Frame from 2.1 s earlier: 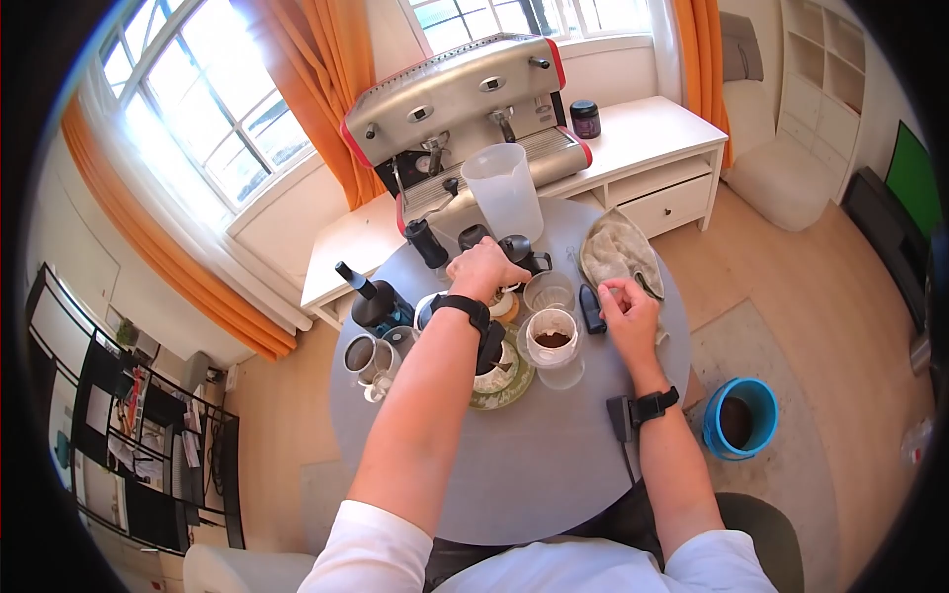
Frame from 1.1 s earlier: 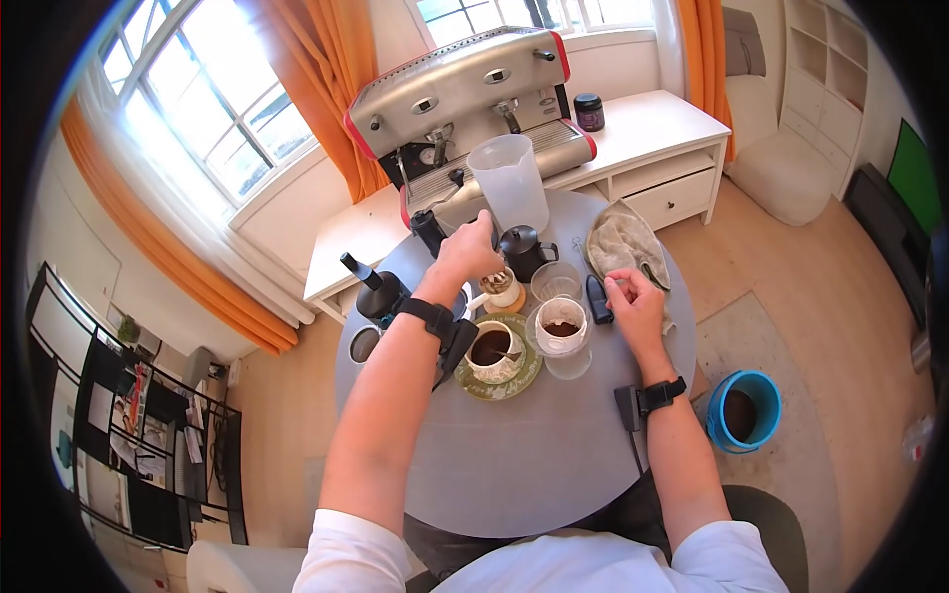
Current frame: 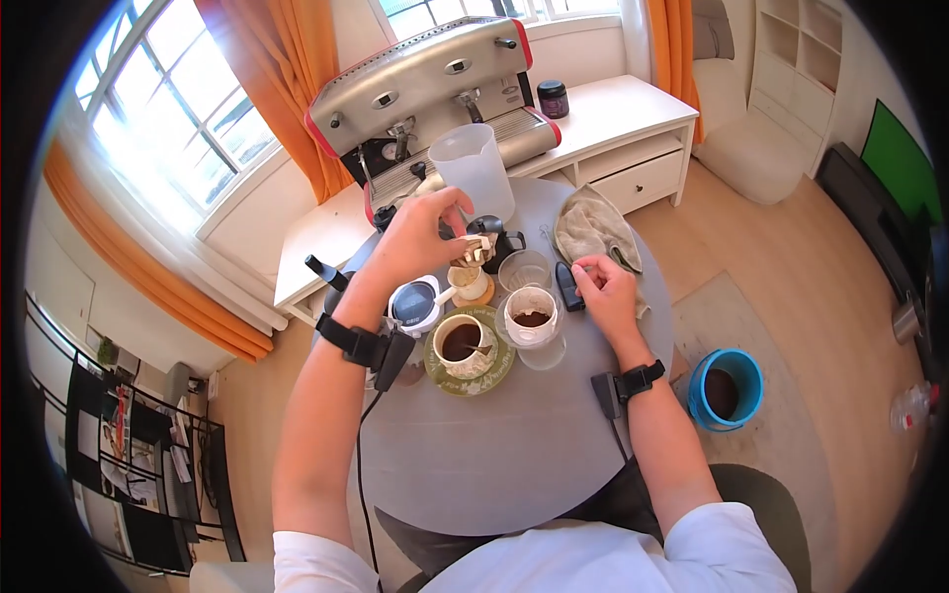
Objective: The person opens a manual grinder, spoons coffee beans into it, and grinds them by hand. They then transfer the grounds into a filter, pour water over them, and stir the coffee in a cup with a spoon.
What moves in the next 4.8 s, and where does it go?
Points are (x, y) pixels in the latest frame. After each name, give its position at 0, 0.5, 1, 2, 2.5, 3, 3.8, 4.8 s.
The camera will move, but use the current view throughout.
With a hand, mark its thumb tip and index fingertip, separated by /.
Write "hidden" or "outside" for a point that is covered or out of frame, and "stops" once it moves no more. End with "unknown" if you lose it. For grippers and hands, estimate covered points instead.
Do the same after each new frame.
stained drip coffee bag: (473, 249) (537, 289) (527, 302) stops
small white cup with side handle: (469, 280) (469, 280) (469, 280) (469, 280) (467, 279) (450, 287) (442, 327) (437, 327)
left hand: (462, 245)/(465, 216) (524, 281)/(530, 249) (508, 294)/(514, 265) (429, 294)/(420, 287) (450, 305)/(440, 293) (428, 308)/(421, 304) (410, 348)/(413, 338) (408, 351)/(408, 341)

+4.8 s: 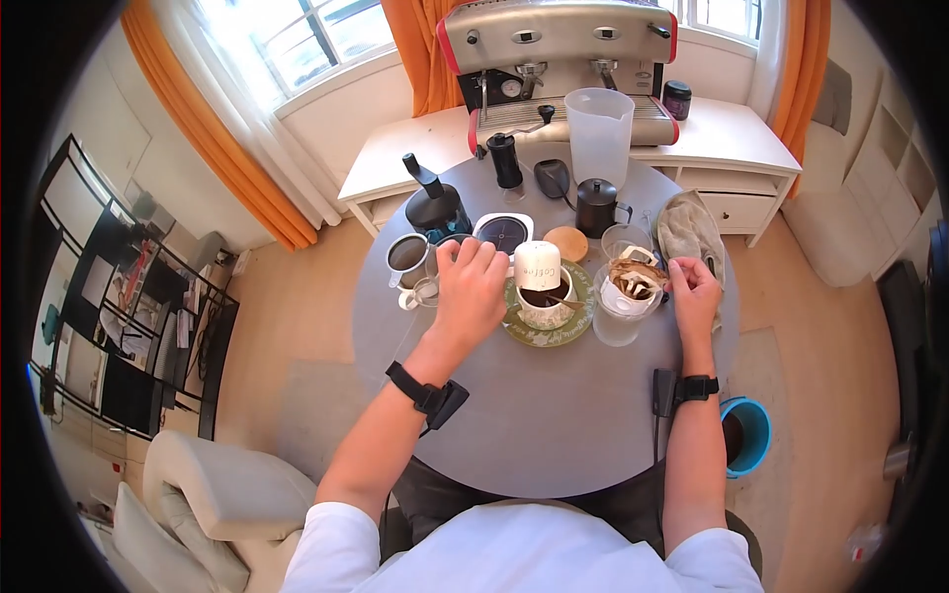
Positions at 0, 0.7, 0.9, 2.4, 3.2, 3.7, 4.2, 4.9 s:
small white cup with side handle: (537, 265) (538, 264) (538, 261) (545, 255) (546, 246) (561, 225) stops
left hand: (495, 279)/(501, 270) (500, 276)/(505, 267) (499, 274)/(505, 266) (503, 269)/(511, 261) (508, 260)/(510, 253) (535, 239)/(527, 230) (531, 245)/(530, 234) (506, 238)/(508, 232)

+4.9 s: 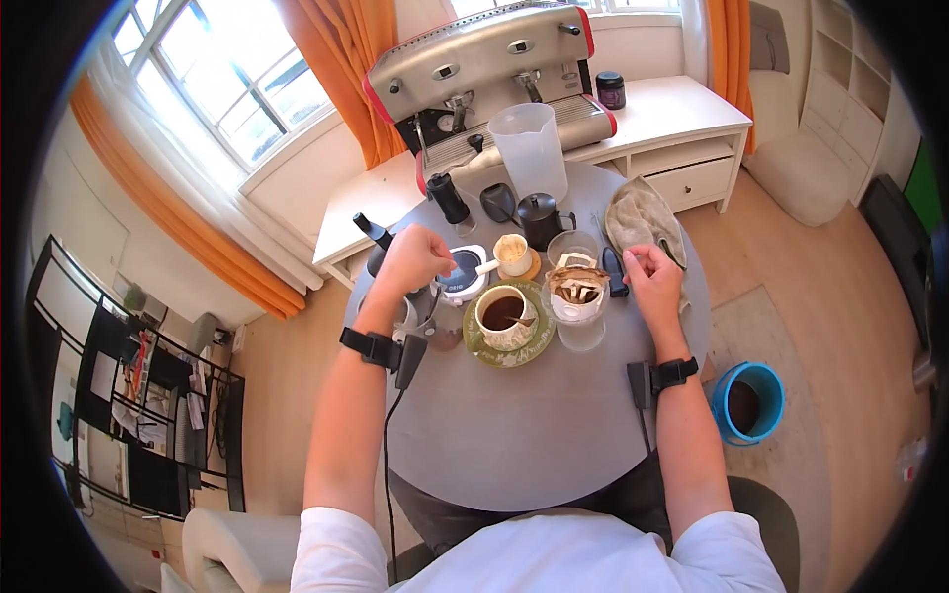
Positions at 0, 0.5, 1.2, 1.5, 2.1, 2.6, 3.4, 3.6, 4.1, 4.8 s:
stained drip coffee bag: (577, 280) (577, 280) (577, 280) (581, 263) (577, 250) (554, 219) (561, 224) stops
clear dripper with white paper filter: (575, 296) (575, 296) (588, 287) (589, 277) (583, 266) (558, 232) stops
left hand: (453, 274)/(455, 267) (424, 378)/(427, 383) (368, 363)/(368, 364) stops
right hand: (627, 255)/(627, 256) (644, 248)/(643, 245) (573, 331)/(587, 291) (577, 324)/(586, 288) (566, 296)/(608, 211) (549, 259)/(571, 180) (567, 264)/(599, 180) (588, 311)/(629, 232) (575, 327)/(593, 283) (514, 300)/(518, 295)

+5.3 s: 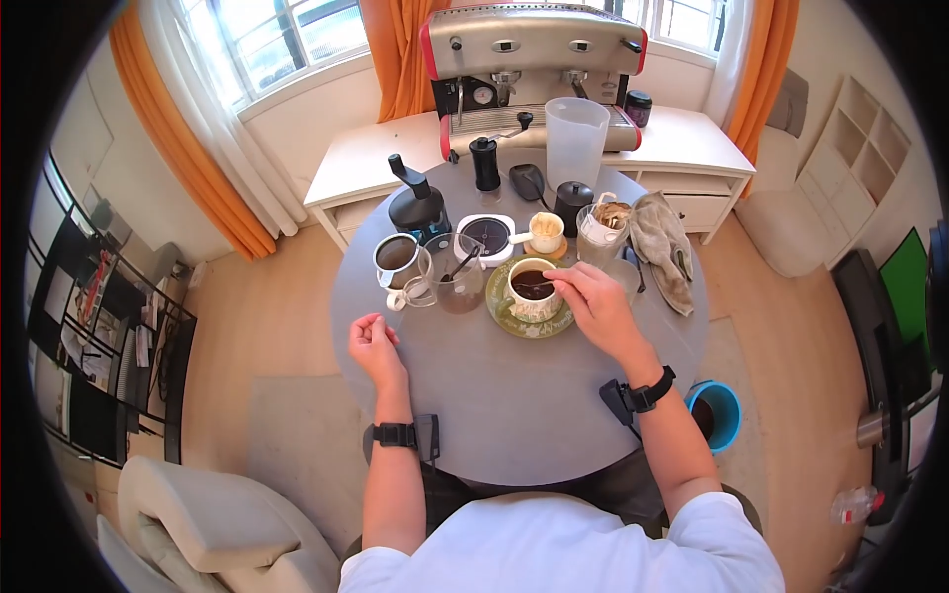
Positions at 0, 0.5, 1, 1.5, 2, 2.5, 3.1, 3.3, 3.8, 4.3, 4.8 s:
left hand: (377, 316)/(377, 316) (378, 316)/(378, 316) (379, 317)/(385, 311) (379, 329)/(384, 330) stops

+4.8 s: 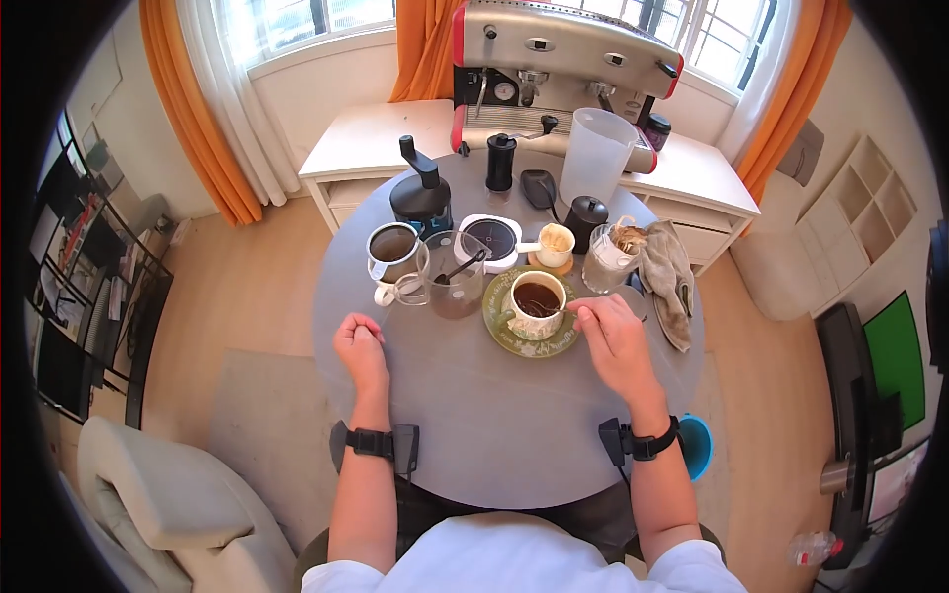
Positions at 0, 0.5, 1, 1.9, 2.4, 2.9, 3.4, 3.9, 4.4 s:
right hand: (582, 311)/(576, 307) (589, 309)/(579, 305) (589, 303)/(582, 300) (586, 290)/(580, 293) (578, 296)/(575, 295) (584, 292)/(581, 291) stops

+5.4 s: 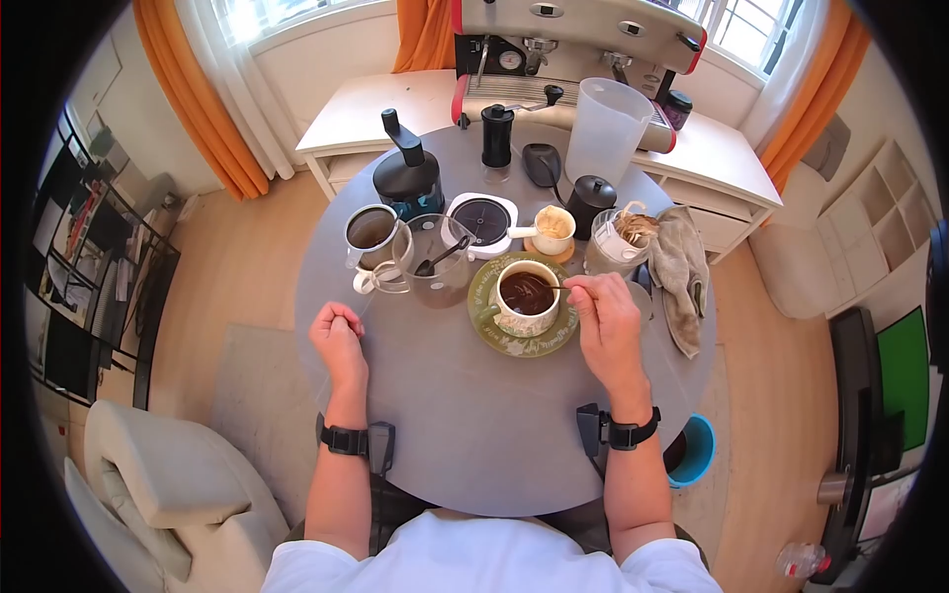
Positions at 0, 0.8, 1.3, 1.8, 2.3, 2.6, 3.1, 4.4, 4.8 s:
small metal spoon: (558, 288) (546, 299) (540, 300) (541, 302) (550, 303) (551, 287) (548, 291) (541, 305) (555, 295)

